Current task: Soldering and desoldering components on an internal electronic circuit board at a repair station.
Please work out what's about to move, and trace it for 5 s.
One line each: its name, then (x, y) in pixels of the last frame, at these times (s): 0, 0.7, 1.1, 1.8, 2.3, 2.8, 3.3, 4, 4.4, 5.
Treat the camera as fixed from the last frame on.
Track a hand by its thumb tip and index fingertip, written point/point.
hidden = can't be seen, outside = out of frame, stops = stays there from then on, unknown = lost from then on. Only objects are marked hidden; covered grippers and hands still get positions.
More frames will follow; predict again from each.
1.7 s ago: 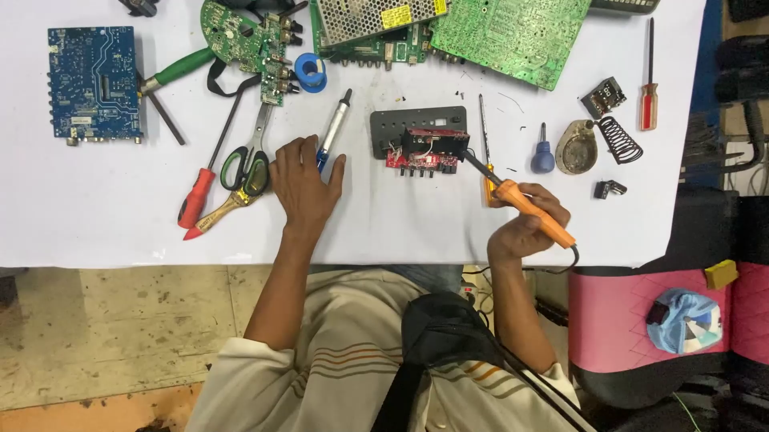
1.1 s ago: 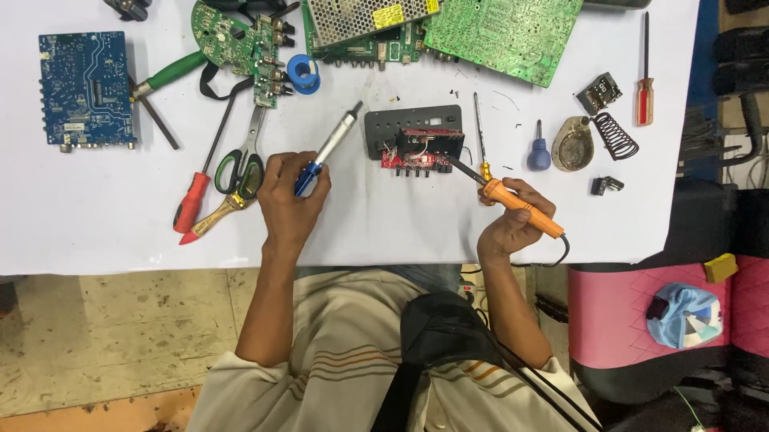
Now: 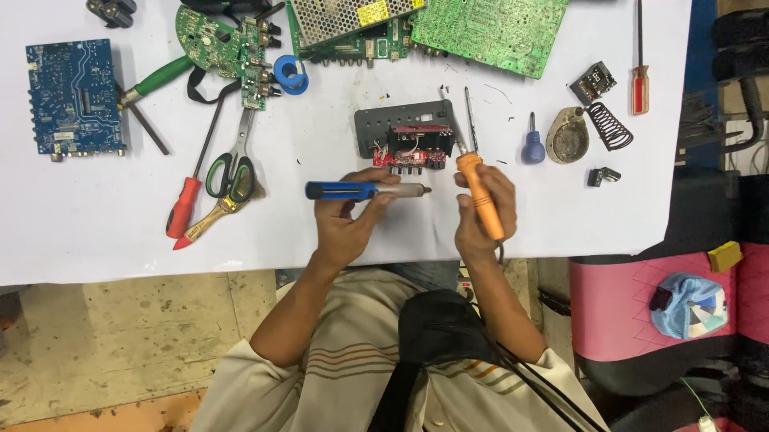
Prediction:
orange soldering iron: (473, 178) (476, 186) (473, 185) (465, 175) (487, 172) (483, 172) (515, 203) (453, 213) (444, 215) (454, 205)
blue and silver desoldering pump: (367, 191) (392, 187) (388, 183) (392, 189) (391, 188) (391, 187) (382, 194) (375, 186) (373, 174) (395, 139)
left hand: (392, 195)/(387, 175) (410, 184)/(404, 170) (405, 178)/(397, 163) (411, 184)/(402, 171) (412, 183)/(402, 171) (411, 181)/(402, 169) (409, 194)/(400, 181) (352, 200)/(383, 163) (360, 172)/(381, 155) (379, 136)/(410, 116)
right hand: (463, 195)/(482, 177) (477, 193)/(494, 186) (475, 193)/(492, 182) (466, 174)/(482, 161) (516, 180)/(509, 159) (510, 182)/(502, 162) (576, 216)/(555, 192) (419, 205)/(418, 198) (411, 205)/(414, 199) (424, 190)/(422, 188)

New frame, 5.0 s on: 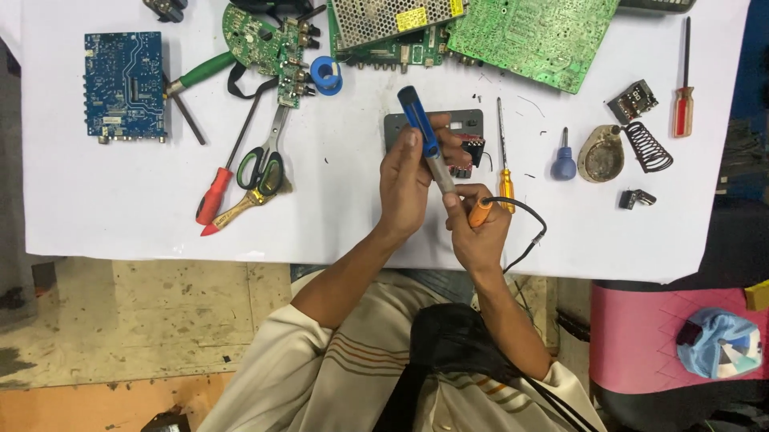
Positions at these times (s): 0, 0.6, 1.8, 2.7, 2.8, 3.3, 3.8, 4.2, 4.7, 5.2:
orange soldering iron: (479, 212) (480, 221) (522, 207) (488, 190) (499, 195) (499, 192) (518, 181) (521, 178) (506, 186) (514, 199)
blue and silver desoldering pump: (427, 140) (416, 154) (399, 185) (409, 173) (404, 175) (411, 191) (410, 190) (409, 190) (412, 196) (427, 193)
left hand: (410, 136)/(443, 118) (381, 114)/(422, 141) (415, 179)/(419, 193) (420, 170)/(423, 165) (414, 173)/(420, 166) (424, 188)/(426, 179) (423, 191)/(424, 179) (420, 189)/(423, 179) (427, 194)/(427, 183) (442, 192)/(441, 179)
right hand: (449, 194)/(448, 192) (448, 202)/(451, 199) (568, 231)/(529, 193) (473, 190)/(492, 178) (492, 197)/(509, 186) (510, 206)/(507, 188) (540, 187)/(539, 168) (519, 182)/(537, 167) (498, 184)/(510, 179) (509, 200)/(518, 191)

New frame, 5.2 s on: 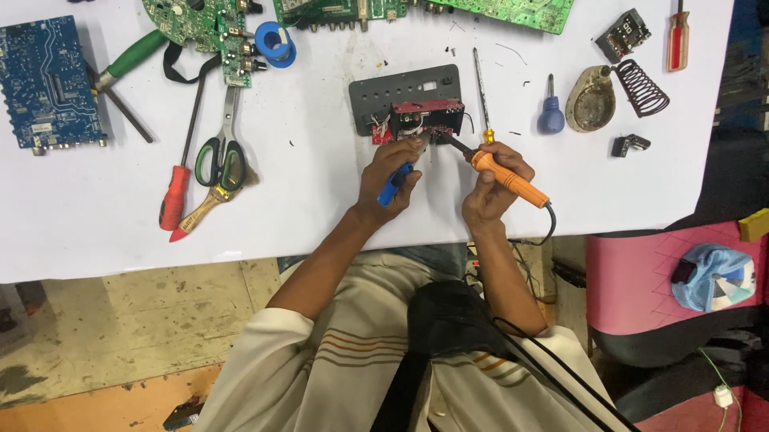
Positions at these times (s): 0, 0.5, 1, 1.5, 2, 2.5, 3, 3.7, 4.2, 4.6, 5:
orange soldering iron: (496, 170) (498, 169) (498, 160) (493, 169) (491, 165) (494, 166) (490, 155) (481, 158) stops
right hand: (491, 173)/(500, 160) (493, 171)/(497, 158) (493, 163)/(494, 150) (490, 173)/(491, 159) (487, 168)/(489, 156) (489, 168)/(490, 154) (484, 158)/(487, 143) (474, 163)/(476, 149) stops

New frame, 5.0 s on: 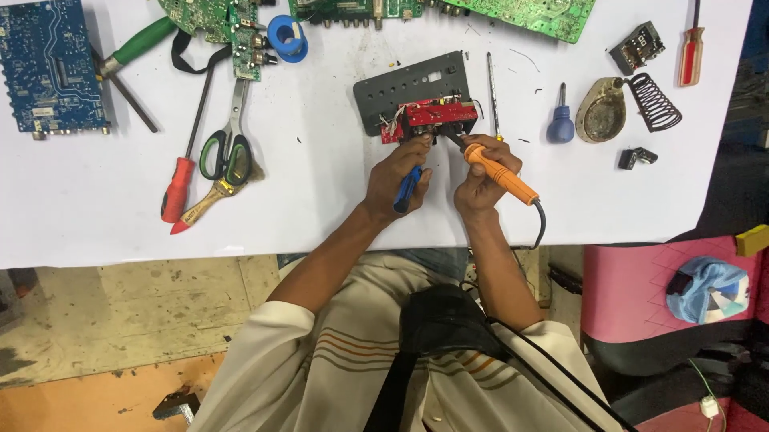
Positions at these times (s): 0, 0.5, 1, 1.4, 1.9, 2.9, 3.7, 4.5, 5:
orange soldering iron: (489, 166) (492, 164) (493, 165) (497, 165) (500, 163) (474, 172) (481, 167) (484, 156) (482, 163)
blue and silver desoldering pump: (412, 179) (415, 177) (419, 178) (418, 174) (418, 180) (374, 192) (399, 176) (387, 168) (367, 147)
left hand: (430, 169)/(424, 159) (435, 167)/(429, 156) (440, 172)/(435, 157) (438, 168)/(435, 152) (437, 175)/(432, 160) (394, 184)/(390, 172) (418, 167)/(413, 158) (403, 162)/(402, 152) (340, 170)/(392, 141)
right hand: (482, 170)/(484, 154) (484, 167)/(487, 153) (488, 166)/(490, 153) (490, 167)/(493, 153) (494, 165)/(496, 152) (465, 176)/(469, 160) (472, 173)/(476, 156) (475, 161)/(477, 143) (476, 168)/(476, 151)

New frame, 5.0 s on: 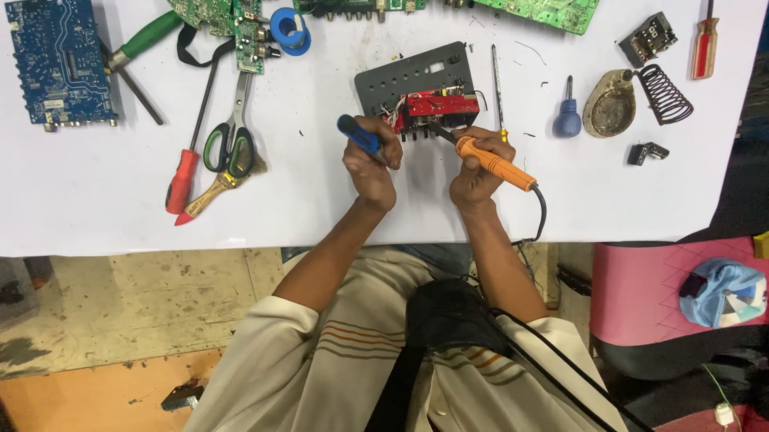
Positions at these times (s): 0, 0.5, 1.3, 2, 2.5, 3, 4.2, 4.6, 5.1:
orange soldering iron: (483, 157) (481, 158) (479, 157) (445, 198) (461, 183) (456, 193) (499, 159) (488, 160) (493, 164)
blue and silver desoldering pump: (367, 140) (368, 151) (357, 150) (382, 158) (391, 163) (401, 159) (405, 151) (416, 147) (411, 160)
left hand: (339, 163)/(392, 135) (333, 161)/(391, 164) (321, 152)/(385, 155) (366, 147)/(398, 156) (395, 150)/(369, 121) (407, 141)/(378, 110) (423, 149)/(428, 131) (433, 147)/(428, 125) (433, 157)/(425, 137)
right hand: (477, 163)/(477, 146) (473, 160)/(476, 146) (470, 161)/(473, 146) (425, 198)/(430, 183) (452, 190)/(451, 172) (430, 207)/(428, 178) (492, 177)/(493, 139) (473, 160)/(486, 141) (482, 166)/(491, 152)

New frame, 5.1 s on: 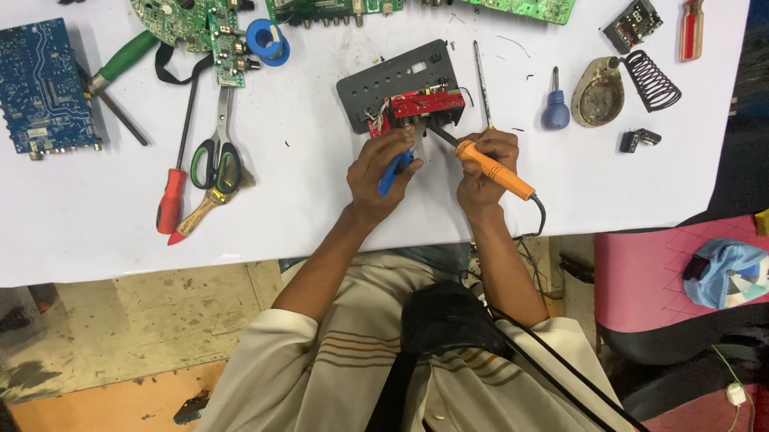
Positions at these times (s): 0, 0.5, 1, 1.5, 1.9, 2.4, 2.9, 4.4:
orange soldering iron: (482, 162) (480, 158) (480, 158) (484, 158) (480, 157) (480, 156) (480, 136) (480, 152)
blue and silver desoldering pump: (398, 164) (406, 171) (408, 169) (407, 170) (409, 164) (405, 166) (406, 166) (378, 169)
left hand: (419, 159)/(410, 141) (426, 166)/(415, 151) (426, 163)/(416, 150) (425, 164)/(416, 150) (421, 157)/(419, 145) (421, 160)/(415, 144) (422, 164)/(410, 147) (399, 165)/(392, 150)
right hand: (470, 165)/(480, 150) (469, 161)/(481, 148) (469, 163)/(480, 146) (472, 162)/(482, 146) (472, 162)/(479, 146) (470, 159)/(479, 145) (470, 139)/(473, 122) (471, 152)/(476, 138)

